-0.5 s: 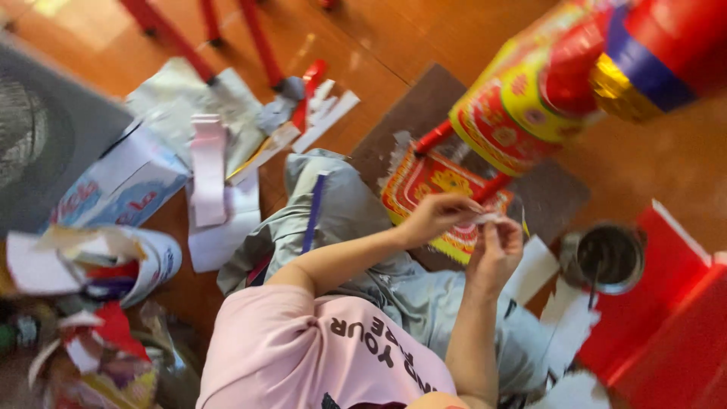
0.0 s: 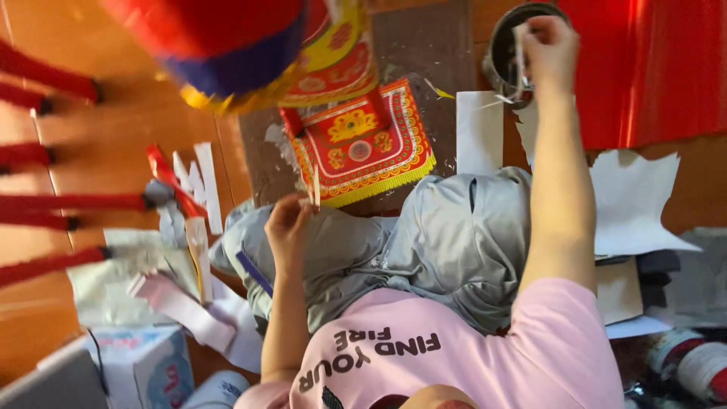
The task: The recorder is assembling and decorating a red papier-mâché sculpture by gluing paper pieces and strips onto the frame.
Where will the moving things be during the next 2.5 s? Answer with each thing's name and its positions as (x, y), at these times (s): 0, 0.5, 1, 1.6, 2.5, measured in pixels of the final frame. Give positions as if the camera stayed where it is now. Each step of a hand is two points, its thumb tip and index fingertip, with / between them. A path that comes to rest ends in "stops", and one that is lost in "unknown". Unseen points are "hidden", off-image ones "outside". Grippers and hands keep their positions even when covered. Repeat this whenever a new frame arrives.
small adhesive paper strip: (315, 191) (317, 205) (334, 190) (353, 164) (325, 164)
white tape backing strips: (520, 59) (496, 85) (498, 64) (366, 151) (392, 122)
left hand: (308, 207)/(305, 197) (309, 200)/(312, 193) (329, 187)/(328, 175) (359, 173)/(362, 142) (322, 173)/(324, 154)
right hand: (523, 33)/(525, 27) (502, 46)/(497, 42) (497, 46)/(493, 38) (368, 155)/(352, 156) (414, 100)/(409, 95)

